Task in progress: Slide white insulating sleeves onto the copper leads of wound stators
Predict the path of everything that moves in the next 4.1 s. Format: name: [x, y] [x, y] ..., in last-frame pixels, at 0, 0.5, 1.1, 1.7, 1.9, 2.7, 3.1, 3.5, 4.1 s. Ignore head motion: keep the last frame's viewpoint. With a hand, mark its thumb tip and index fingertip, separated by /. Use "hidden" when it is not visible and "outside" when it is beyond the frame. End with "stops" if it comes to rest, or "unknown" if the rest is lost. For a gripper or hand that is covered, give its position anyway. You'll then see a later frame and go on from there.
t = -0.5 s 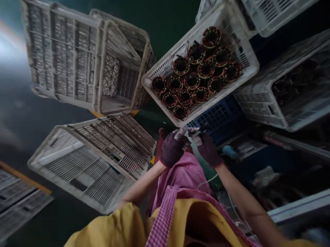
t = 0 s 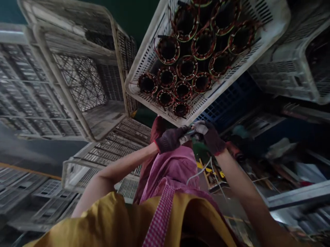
small dark marker pen: [192, 132] [183, 108] [179, 110] hidden hidden hidden hidden hidden hidden
left hand: [187, 138]/[189, 133] [129, 55]/[126, 48] [131, 53]/[128, 50] [137, 43]/[131, 52] [137, 45]/[130, 50] [132, 51]/[133, 52] [131, 51]/[133, 50] stops

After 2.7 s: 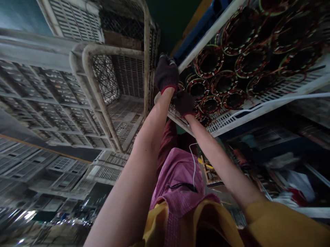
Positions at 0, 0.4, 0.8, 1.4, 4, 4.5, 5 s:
right hand: [173, 96]/[174, 97] [199, 88]/[196, 90] [199, 90]/[200, 91] [225, 102]/[222, 104] [240, 99]/[239, 101] [226, 83]/[224, 86] [238, 75]/[233, 77]

